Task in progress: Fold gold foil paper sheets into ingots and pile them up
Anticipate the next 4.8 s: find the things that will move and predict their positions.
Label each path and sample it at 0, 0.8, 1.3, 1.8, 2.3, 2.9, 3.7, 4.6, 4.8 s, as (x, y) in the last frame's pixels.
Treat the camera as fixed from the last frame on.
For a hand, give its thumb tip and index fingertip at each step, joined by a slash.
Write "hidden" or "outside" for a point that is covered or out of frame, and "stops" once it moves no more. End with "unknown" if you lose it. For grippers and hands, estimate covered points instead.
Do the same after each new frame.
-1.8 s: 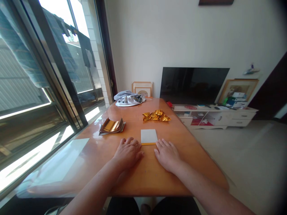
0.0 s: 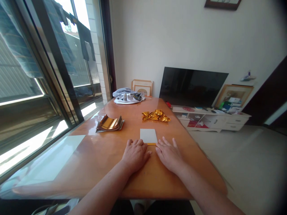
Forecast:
gold foil sheet with white back: (148, 137) (148, 136) (147, 133) (137, 133) (147, 138) stops
left hand: (151, 152)/(147, 150) (149, 150)/(146, 151) (142, 142)/(142, 143) (138, 137)/(138, 137) (143, 145)/(144, 146) (142, 149)/(143, 148) (140, 145)/(141, 146) stops
right hand: (158, 148)/(156, 144) (158, 142)/(157, 144) (156, 139)/(156, 142) (149, 142)/(148, 143) (156, 140)/(154, 138) (154, 147)/(155, 150) (155, 144)/(157, 147) stops

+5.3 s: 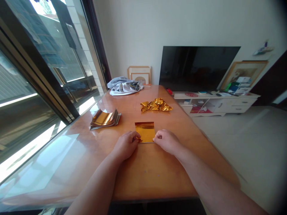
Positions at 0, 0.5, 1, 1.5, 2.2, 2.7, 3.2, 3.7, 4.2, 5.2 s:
left hand: (136, 141)/(140, 139) (141, 143)/(145, 144) (144, 146)/(148, 144) (145, 149)/(148, 146) (145, 150)/(147, 146) (147, 150)/(147, 147) (149, 150)/(145, 148) (140, 153)/(139, 147) (133, 140)/(132, 144) (140, 141)/(142, 142)
right hand: (156, 139)/(158, 142) (156, 140)/(159, 143) (157, 140)/(158, 142) (159, 138)/(160, 139) (151, 151)/(151, 140) (153, 151)/(156, 138) (150, 153)/(153, 140) (151, 154)/(153, 139) (151, 154)/(153, 140) (160, 146)/(158, 134)

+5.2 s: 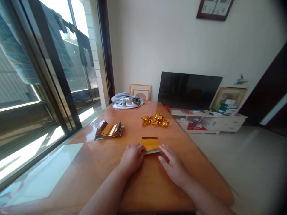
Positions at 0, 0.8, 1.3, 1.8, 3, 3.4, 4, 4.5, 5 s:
gold foil sheet with white back: (151, 145) (149, 145) (147, 142) (145, 142) (151, 148) (153, 148) stops
left hand: (143, 152)/(145, 153) (145, 153)/(145, 154) (147, 151)/(148, 152) (154, 156)/(151, 152) unknown
right hand: (161, 158)/(160, 146) (160, 147)/(158, 143) (149, 144)/(150, 149) (153, 144)/(154, 148) (157, 158)/(155, 159) (157, 157)/(155, 159) (159, 156)/(158, 159) (162, 152)/(163, 155) (162, 152)/(163, 155)

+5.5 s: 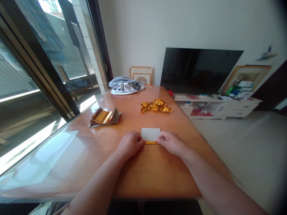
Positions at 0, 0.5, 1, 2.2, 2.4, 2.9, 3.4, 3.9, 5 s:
left hand: (143, 141)/(139, 143) (143, 142)/(140, 144) (141, 141)/(139, 144) (151, 146)/(151, 148) (149, 148)/(151, 149) (151, 151)/(151, 148) (152, 154)/(152, 149) (153, 154)/(152, 150) (154, 158)/(146, 149)
right hand: (159, 141)/(160, 143) (160, 142)/(160, 141) (160, 142)/(161, 141) (160, 142)/(161, 140) (161, 142)/(160, 139) (162, 139)/(161, 140) (154, 154)/(156, 141) (157, 152)/(162, 139) (157, 154)/(156, 142)

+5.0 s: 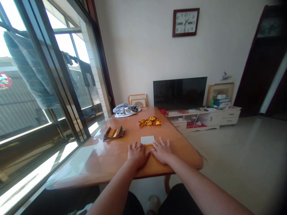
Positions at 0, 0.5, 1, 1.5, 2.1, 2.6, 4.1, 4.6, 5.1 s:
gold foil sheet with white back: (148, 141) (147, 141) (148, 141) (148, 140) (145, 141) (149, 137) (150, 151) (149, 151) (147, 148)
left hand: (150, 150)/(145, 149) (150, 151)/(143, 146) (151, 149)/(149, 144) (151, 149)/(148, 150) (150, 149)/(148, 149) (147, 146)/(143, 140) (145, 148)/(147, 149) (144, 150)/(147, 149) (143, 145)/(145, 147)
right hand: (152, 149)/(152, 144) (152, 149)/(152, 143) (152, 149)/(152, 143) (154, 137)/(153, 138) (148, 140)/(148, 137) (149, 133)/(150, 133) (160, 158)/(154, 152) (157, 153)/(156, 154) (152, 148)/(154, 152)

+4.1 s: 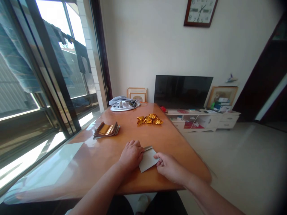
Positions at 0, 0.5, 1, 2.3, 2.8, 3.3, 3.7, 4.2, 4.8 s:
gold foil sheet with white back: (148, 159) (147, 158) (145, 156) (144, 153) stops
left hand: (143, 154)/(145, 155) (141, 157)/(145, 156) (141, 152)/(143, 153) (141, 153)/(144, 154) (141, 154)/(143, 156) (142, 160)/(145, 160) stops
right hand: (160, 169)/(153, 160) (158, 163)/(155, 162) (152, 156)/(154, 161) (148, 156)/(147, 155) (148, 156)/(147, 153) (148, 156)/(147, 152) (148, 156)/(147, 152) (150, 154)/(149, 152) (151, 153)/(151, 152)

